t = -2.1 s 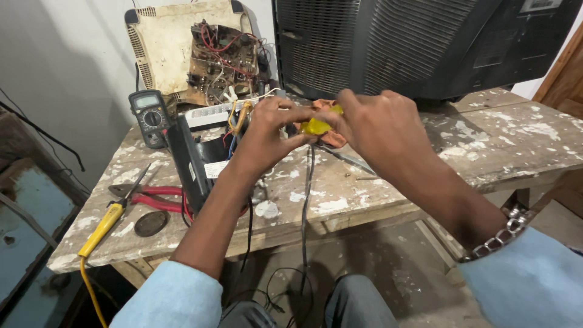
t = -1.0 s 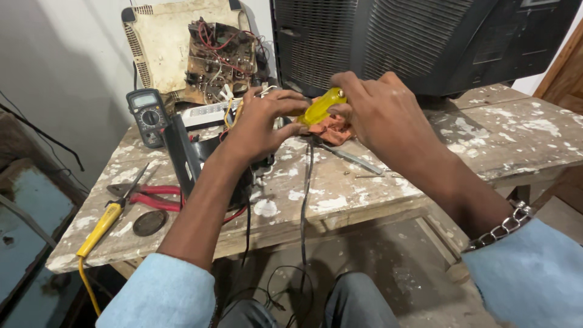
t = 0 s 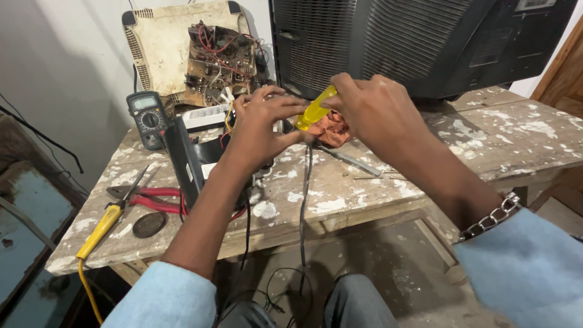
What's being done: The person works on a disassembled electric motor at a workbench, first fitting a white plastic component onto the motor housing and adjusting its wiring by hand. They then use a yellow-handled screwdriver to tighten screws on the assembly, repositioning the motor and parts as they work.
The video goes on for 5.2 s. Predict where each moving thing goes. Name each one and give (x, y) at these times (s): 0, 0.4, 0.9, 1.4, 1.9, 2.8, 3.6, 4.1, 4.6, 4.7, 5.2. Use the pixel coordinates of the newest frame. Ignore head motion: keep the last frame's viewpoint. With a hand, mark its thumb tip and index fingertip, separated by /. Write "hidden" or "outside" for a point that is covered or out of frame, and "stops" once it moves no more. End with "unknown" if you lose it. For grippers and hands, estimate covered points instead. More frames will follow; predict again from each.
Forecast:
yellow-handled screwdriver: (310, 116) (312, 115) (309, 115) (312, 109) (312, 106) (307, 121) (309, 131) (309, 128) (312, 131) (315, 131) (317, 133)
left hand: (309, 140)/(305, 110) (316, 129)/(311, 104) (315, 130)/(311, 100) (310, 125)/(310, 100) (328, 118)/(316, 83) (263, 149)/(275, 111) (266, 145)/(279, 114) (267, 142)/(279, 113) stops
right hand: (325, 102)/(342, 89) (323, 100)/(343, 90) (323, 99)/(341, 85) (344, 117)/(328, 76) (319, 89)/(352, 88) (334, 121)/(306, 104) (322, 138)/(323, 106) (336, 131)/(313, 117) (339, 130)/(318, 114) (329, 136)/(329, 122) (323, 142)/(337, 131)

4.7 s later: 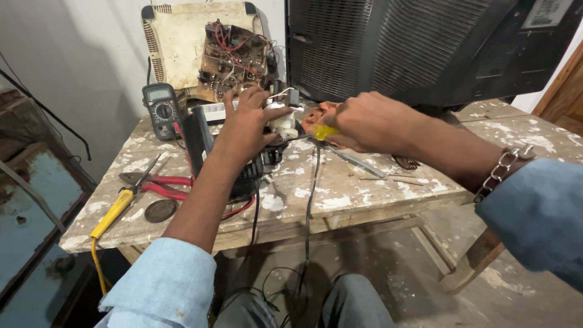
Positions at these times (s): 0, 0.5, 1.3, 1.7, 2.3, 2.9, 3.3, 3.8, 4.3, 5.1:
right hand: (335, 138)/(335, 124) (328, 143)/(342, 134) (341, 140)/(331, 130) (332, 134)/(338, 128) (339, 131)/(334, 111) (351, 121)/(315, 108) (341, 128)/(320, 109) (330, 112)/(350, 126) (341, 132)/(340, 119) (338, 128)/(322, 115)

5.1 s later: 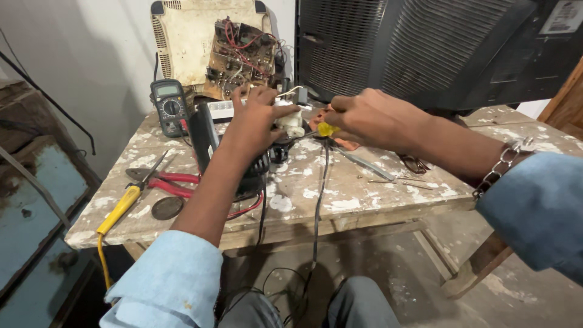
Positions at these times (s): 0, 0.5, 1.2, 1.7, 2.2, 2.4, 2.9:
yellow-handled screwdriver: (325, 129) (327, 125) (345, 141) (394, 138) (361, 164) (366, 168) (366, 173)
long thin metal screw: hidden hidden (287, 178) (287, 178) (287, 178) (299, 187) (325, 205)
left hand: (282, 135)/(298, 110) (279, 134)/(295, 108) (278, 133)/(296, 110) (281, 138)/(294, 109) (295, 164)/(305, 142) (327, 192)/(328, 174) (333, 204)/(333, 197)
right hand: (346, 129)/(329, 116) (332, 129)/(335, 111) (354, 130)/(363, 154) (389, 159)/(391, 157) (365, 177)/(365, 165) (371, 182)/(374, 170) (370, 187)/(373, 176)

